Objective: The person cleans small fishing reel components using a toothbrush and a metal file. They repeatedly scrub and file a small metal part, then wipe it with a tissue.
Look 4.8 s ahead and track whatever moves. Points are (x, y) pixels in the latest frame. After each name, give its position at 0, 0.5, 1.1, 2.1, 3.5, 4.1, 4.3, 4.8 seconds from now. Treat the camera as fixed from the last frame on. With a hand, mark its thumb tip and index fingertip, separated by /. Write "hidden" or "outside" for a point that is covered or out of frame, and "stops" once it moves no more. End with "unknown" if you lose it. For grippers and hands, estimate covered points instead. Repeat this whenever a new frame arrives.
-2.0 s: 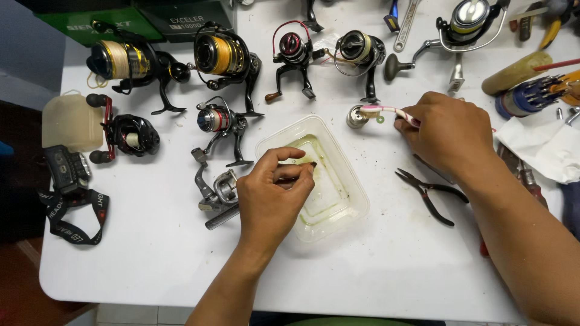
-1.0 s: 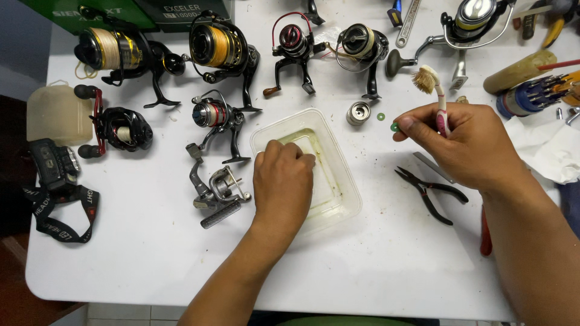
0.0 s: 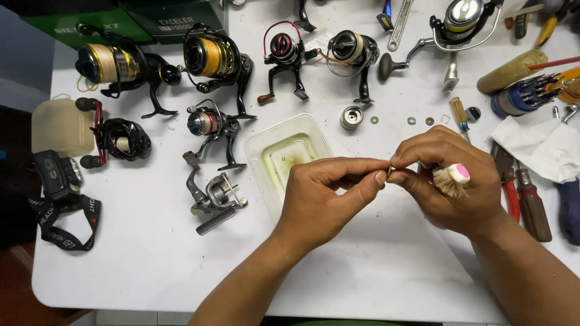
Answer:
pink and white toothbrush: (455, 176) (449, 139) (416, 132) (421, 156) stops
flat grey metal file: hidden hidden hidden (425, 165) (430, 169) (433, 171) stops
small green metal ring: (389, 171) (388, 170) (369, 159) (368, 160) (360, 163) stops
left hand: (382, 175)/(385, 162) (386, 185)/(384, 164) (370, 166)/(370, 150) (369, 168)/(369, 152) (361, 171)/(361, 153) stops
right hand: (386, 174)/(396, 160) (405, 162)/(404, 142) (419, 151)/(419, 122) (431, 174)/(435, 173) (445, 170)/(448, 177) (444, 181)/(449, 184) (445, 182)/(449, 187) (450, 193)/(446, 189)

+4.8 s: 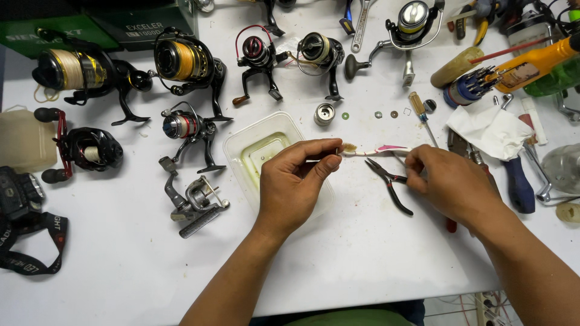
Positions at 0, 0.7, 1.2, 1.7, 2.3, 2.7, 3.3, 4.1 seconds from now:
flat grey metal file: (402, 162) (362, 171) (317, 188) (316, 192) (313, 198) (316, 198) (314, 198) (323, 201)
small green metal ring: (337, 151) (335, 168) (311, 190) (312, 196) (313, 199) stops
left hand: (338, 159)/(338, 144) (339, 176)/(334, 160) (310, 196)/(306, 183) (311, 196)/(308, 192) (306, 203)/(309, 198) (305, 205)/(308, 199) (298, 210)/(307, 197) (309, 193)/(305, 194)
right hand: (418, 177)/(414, 174) (363, 193)/(372, 162) (323, 202)/(325, 185) (321, 205)/(323, 188) (321, 208)/(319, 195) (319, 206)/(322, 195) (317, 206)/(318, 195) (324, 206)/(329, 198)

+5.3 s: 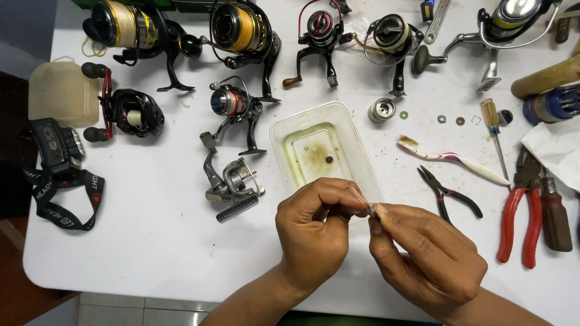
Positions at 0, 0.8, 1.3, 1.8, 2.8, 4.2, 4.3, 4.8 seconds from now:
left hand: (351, 203)/(359, 206) (348, 205)/(361, 206) (348, 205)/(362, 209) (353, 204)/(359, 209) (356, 202)/(358, 206) (362, 202)/(364, 205) (366, 201)/(365, 203) (369, 198)/(367, 196)

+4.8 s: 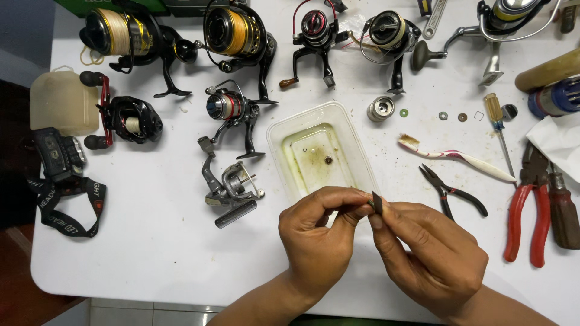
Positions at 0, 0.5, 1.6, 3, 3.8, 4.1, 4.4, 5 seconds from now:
flat grey metal file: (377, 205) (376, 208) (378, 230) (375, 215) (380, 199) (380, 206) (379, 196) (388, 200)
left hand: (367, 200)/(365, 198) (368, 199)/(366, 199) (377, 218)/(367, 221) (369, 206)/(362, 207) (374, 194)/(371, 192) (367, 194)/(368, 194) (363, 198)/(372, 194) (384, 209)/(383, 187)
right hand: (375, 215)/(384, 204) (378, 216)/(387, 207) (379, 238)/(393, 228) (378, 225)/(387, 218) (382, 208)/(389, 209) (386, 214)/(389, 213) (382, 211)/(390, 209) (392, 210)/(397, 205)

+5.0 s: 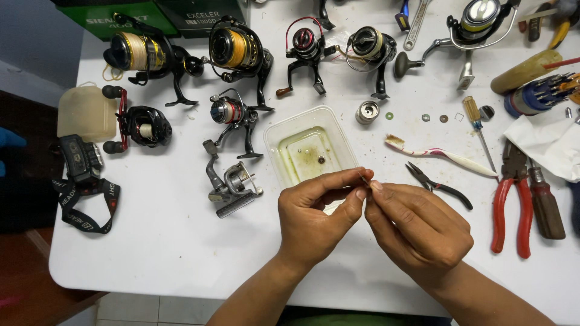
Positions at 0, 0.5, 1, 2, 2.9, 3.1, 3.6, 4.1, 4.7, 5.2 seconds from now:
flat grey metal file: (366, 184) (362, 185) (356, 193) (357, 171) (367, 166) (377, 161) (376, 165) (401, 148) (513, 105) (559, 92)
small green metal ring: hidden hidden hidden (347, 172) (356, 174) (364, 179) (362, 177) (313, 144) hidden hidden
left hand: (364, 193)/(362, 173) (364, 191)/(362, 176) (358, 191)/(358, 182) (342, 175)/(346, 158) (353, 182)/(349, 167) (360, 188)/(354, 176) (358, 188)/(351, 172) (304, 155)/(308, 147) (310, 149)/(316, 145) (363, 123)/(371, 121)
right hand: (370, 194)/(374, 188) (360, 197)/(371, 189) (358, 202)/(366, 193) (363, 183)/(367, 175) (377, 186)/(373, 176) (385, 183)/(383, 173) (383, 187)/(383, 177) (406, 173)/(404, 164) (501, 133)/(499, 130) (541, 123)/(544, 118)

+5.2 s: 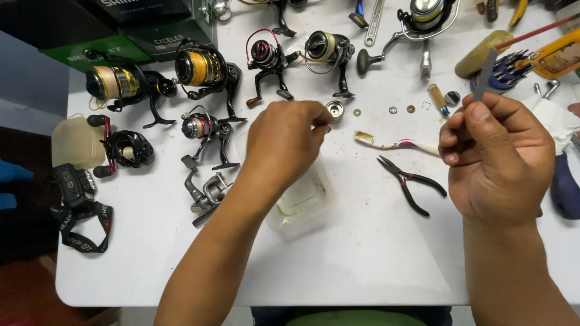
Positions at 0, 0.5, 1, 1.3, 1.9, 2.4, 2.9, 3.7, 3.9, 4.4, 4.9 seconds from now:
flat grey metal file: (484, 77) (498, 68) (503, 64) (512, 60) (507, 61) (507, 70) (467, 113) (518, 62) (519, 63) (510, 65) (486, 70)
brown and green flat washer: (411, 109) (411, 109) (411, 109) (411, 109) (427, 114) (451, 121) (435, 143) (412, 109) stops
left hand: (319, 125)/(329, 122) (355, 91)/(369, 95) (352, 99)/(369, 98) (354, 99)/(376, 98) (400, 96)/(406, 100) (445, 119)/(444, 121) (421, 149)/(432, 144) (403, 93)/(407, 94) (382, 85)/(389, 92) (383, 97)/(386, 101) (280, 163)/(291, 161)
right hand: (473, 108)/(476, 104) (488, 98)/(484, 95) (493, 94)/(488, 91) (499, 90)/(498, 88) (498, 88)/(495, 85) (502, 101)/(500, 92) (460, 139)/(465, 130) (501, 90)/(502, 92) (501, 91)/(502, 93) (495, 92)/(497, 92) (473, 97)/(478, 97)

